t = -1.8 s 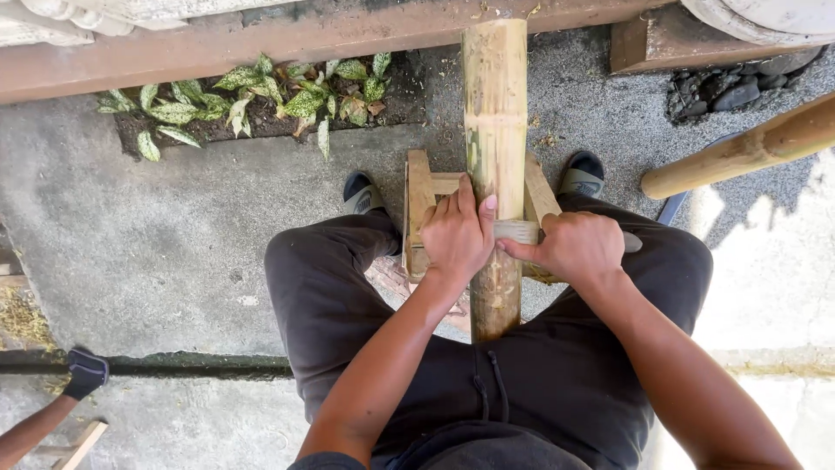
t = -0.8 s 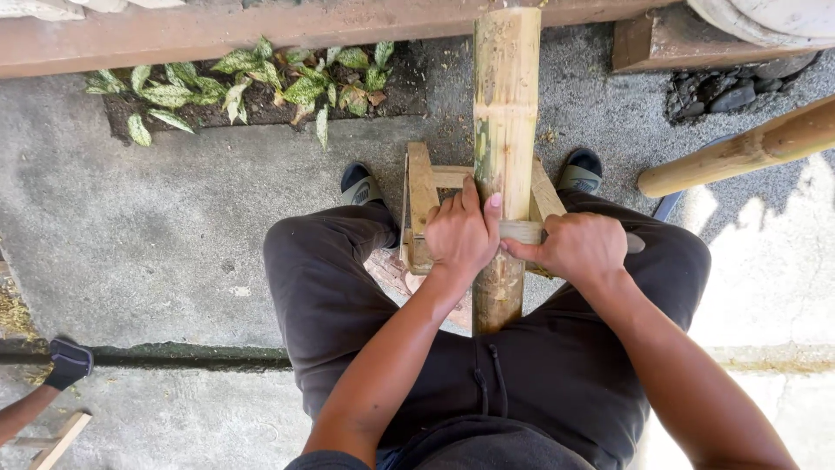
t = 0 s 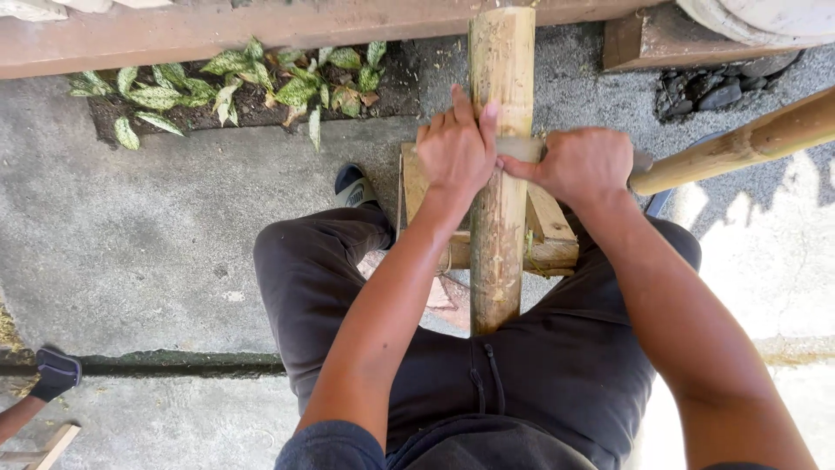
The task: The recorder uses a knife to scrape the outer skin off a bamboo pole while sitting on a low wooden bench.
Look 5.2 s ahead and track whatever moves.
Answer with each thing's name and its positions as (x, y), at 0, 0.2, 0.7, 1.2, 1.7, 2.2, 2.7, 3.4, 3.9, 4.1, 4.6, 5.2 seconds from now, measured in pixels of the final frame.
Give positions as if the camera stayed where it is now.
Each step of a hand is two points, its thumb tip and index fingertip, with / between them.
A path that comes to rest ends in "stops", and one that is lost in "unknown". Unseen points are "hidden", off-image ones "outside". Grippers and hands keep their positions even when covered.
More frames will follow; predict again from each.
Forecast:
knife with dark handle: (527, 150) (522, 214) (529, 151) (524, 147) (520, 193) (524, 228) (521, 130) (528, 19) (528, 143) (527, 131) (533, 55) (538, 84)
left hand: (490, 105)/(456, 88) (487, 171)/(455, 148) (490, 112)/(462, 95) (483, 99)/(450, 64) (487, 150)/(452, 115) (490, 193)/(456, 156) (482, 78)/(442, 44) outside (496, 100)/(466, 68) (494, 83)/(462, 51) outside (502, 26)/outside
right hand: (498, 166)/(561, 165) (501, 231)/(557, 226) (501, 172)/(562, 168) (499, 172)/(559, 173) (501, 216)/(554, 207) (502, 242)/(557, 236) (497, 148)/(558, 149) (502, 45)/(571, 47) (501, 156)/(554, 150) (502, 147)/(556, 142) (506, 79)/(567, 77) (514, 110)/(572, 108)

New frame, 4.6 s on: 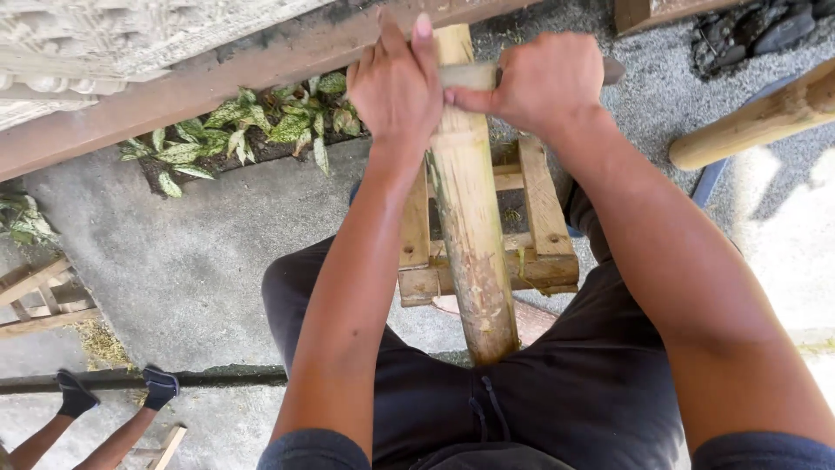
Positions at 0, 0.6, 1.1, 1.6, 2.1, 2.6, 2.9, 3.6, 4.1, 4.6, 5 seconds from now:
knife with dark handle: (479, 76) (487, 107) (496, 137) (496, 123) (491, 108) (496, 146) (495, 143) (489, 149) (486, 136) (492, 121) (485, 104)
left hand: (417, 26)/(386, 16) (432, 59)/(378, 33) (437, 96)/(391, 72) (439, 80)/(390, 54) (434, 70)/(388, 47) (446, 120)/(394, 92) (445, 116)/(401, 89) (434, 115)/(410, 100) (428, 97)/(422, 140) (425, 92)/(420, 130) (416, 72)/(415, 116)
right hand: (451, 109)/(523, 89) (464, 138)/(533, 121) (473, 159)/(543, 141) (473, 152)/(540, 133) (469, 139)/(535, 121) (472, 176)/(547, 159) (474, 176)/(544, 157) (471, 178)/(541, 158) (468, 164)/(540, 144) (474, 152)/(541, 133) (470, 135)/(538, 116)

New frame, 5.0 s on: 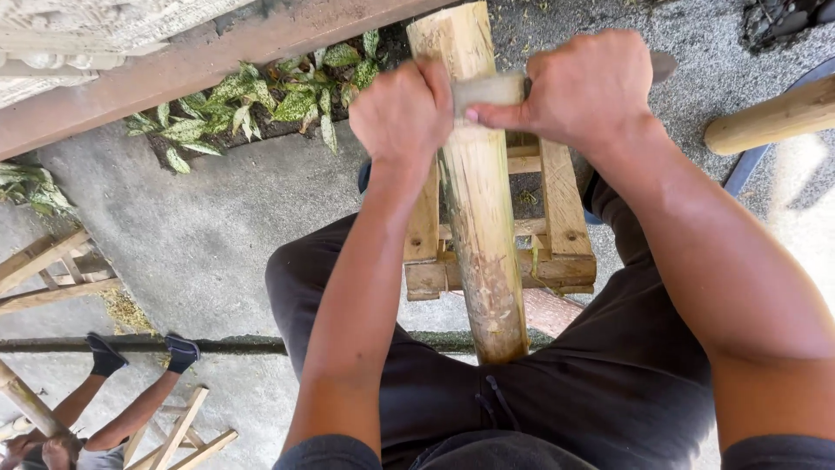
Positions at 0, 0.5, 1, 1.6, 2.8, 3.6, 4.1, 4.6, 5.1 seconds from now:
knife with dark handle: (500, 90) (502, 85) (502, 76) (506, 108) (505, 52) (505, 50) (513, 85) (512, 93) (520, 125)
left hand: (423, 55)/(423, 102) (431, 50)/(431, 106) (427, 45)/(429, 99) (437, 74)/(437, 120) (425, 6)/(427, 65) (430, 8)/(432, 64) (437, 46)/(440, 99) (440, 52)/(434, 105) (453, 92)/(448, 141)
right hand: (481, 125)/(560, 103) (486, 122)/(570, 100) (483, 118)/(565, 91) (488, 138)/(567, 110) (485, 94)/(570, 70) (486, 82)/(574, 61) (493, 126)/(570, 98) (490, 125)/(573, 106) (501, 156)/(583, 139)

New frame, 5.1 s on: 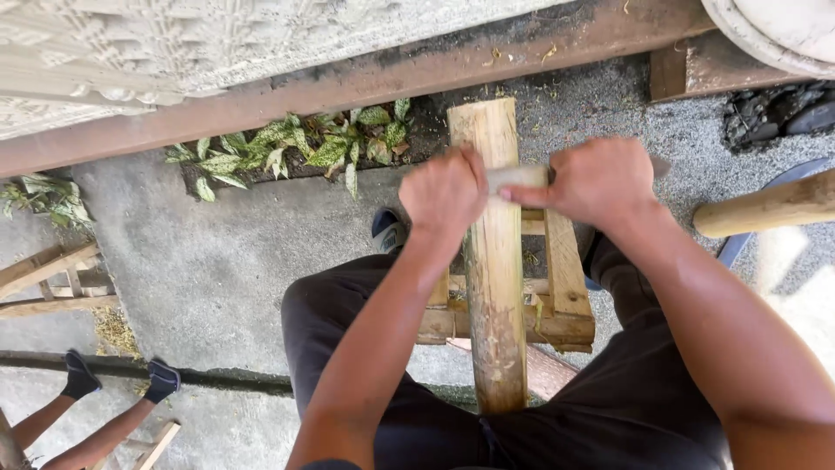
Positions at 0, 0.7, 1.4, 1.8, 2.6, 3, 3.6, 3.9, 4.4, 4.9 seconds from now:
knife with dark handle: (524, 179) (521, 139) (531, 185) (521, 146) (521, 116) (521, 108) (527, 138) (528, 136) (532, 140) (521, 103)
left hand: (468, 145)/(459, 185) (460, 100)/(458, 139) (472, 151)/(466, 185) (460, 103)/(456, 146) (461, 82)/(456, 126) (461, 75)/(455, 121) (464, 102)/(461, 144) (466, 102)/(462, 146) (472, 96)/(466, 139) (458, 63)/(455, 113)
right hand: (506, 203)/(577, 197) (500, 172)/(567, 158) (512, 209)/(578, 198) (501, 173)/(569, 161) (505, 152)/(575, 143) (500, 143)/(573, 132) (507, 164)/(574, 142) (510, 167)/(586, 151) (510, 162)/(588, 154) (505, 139)/(590, 133)

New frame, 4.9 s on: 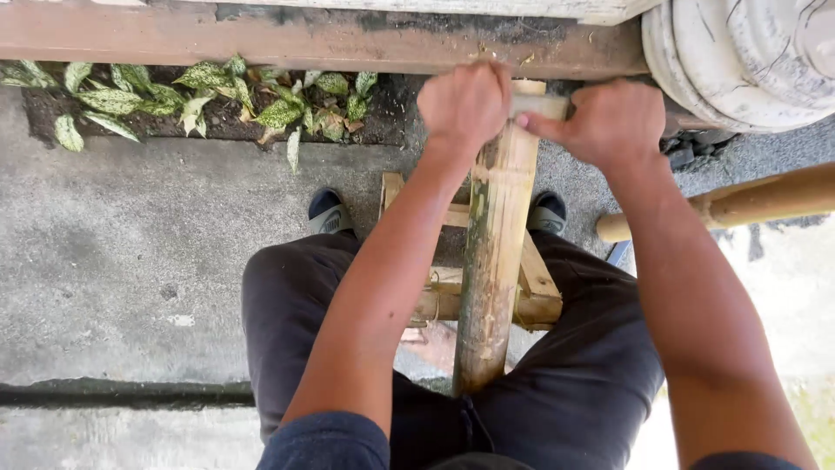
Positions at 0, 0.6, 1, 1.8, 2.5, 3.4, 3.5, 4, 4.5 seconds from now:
knife with dark handle: (545, 108) (546, 136) (547, 140) (509, 300) (516, 315) (520, 292) (520, 279) (521, 278) (524, 267)
left hand: (499, 59)/(482, 105) (506, 88)/(485, 127) (505, 93)/(488, 140) (470, 263)/(460, 288) (480, 274)/(470, 296) (485, 251)/(475, 284) (485, 237)/(475, 272) (489, 238)/(478, 275) (492, 228)/(481, 263)
right hand: (522, 138)/(590, 146) (523, 146)/(590, 158) (522, 157)/(587, 167) (493, 315)/(538, 306) (496, 332)/(551, 329) (498, 308)/(553, 300) (497, 296)/(553, 290) (498, 294)/(556, 290) (502, 289)/(563, 286)

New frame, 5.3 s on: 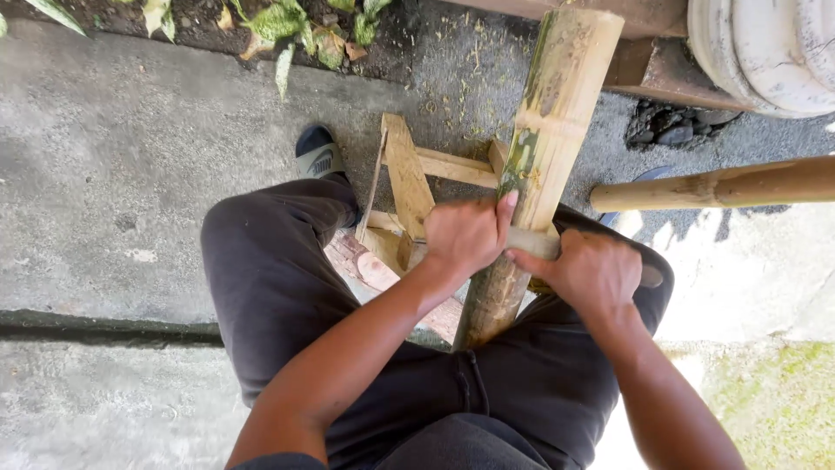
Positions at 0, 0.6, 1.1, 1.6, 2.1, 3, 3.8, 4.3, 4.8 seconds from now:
knife with dark handle: (538, 243) (551, 194) (554, 209) (556, 199) (569, 171) (596, 135) (583, 153) (586, 146) (592, 127)
left hand: (514, 190)/(487, 231) (524, 142)/(494, 186) (530, 156)/(499, 199) (532, 141)/(501, 186) (550, 112)/(512, 155) (568, 70)/(529, 132) (549, 86)/(513, 153) (555, 82)/(515, 144) (562, 59)/(522, 123)
right hand: (512, 250)/(573, 250) (523, 215)/(589, 215) (524, 228)/(593, 236) (527, 216)/(595, 220) (542, 187)/(612, 199) (560, 158)/(638, 168) (610, 161)/(637, 176) (617, 149)/(645, 172) (619, 137)/(650, 156)

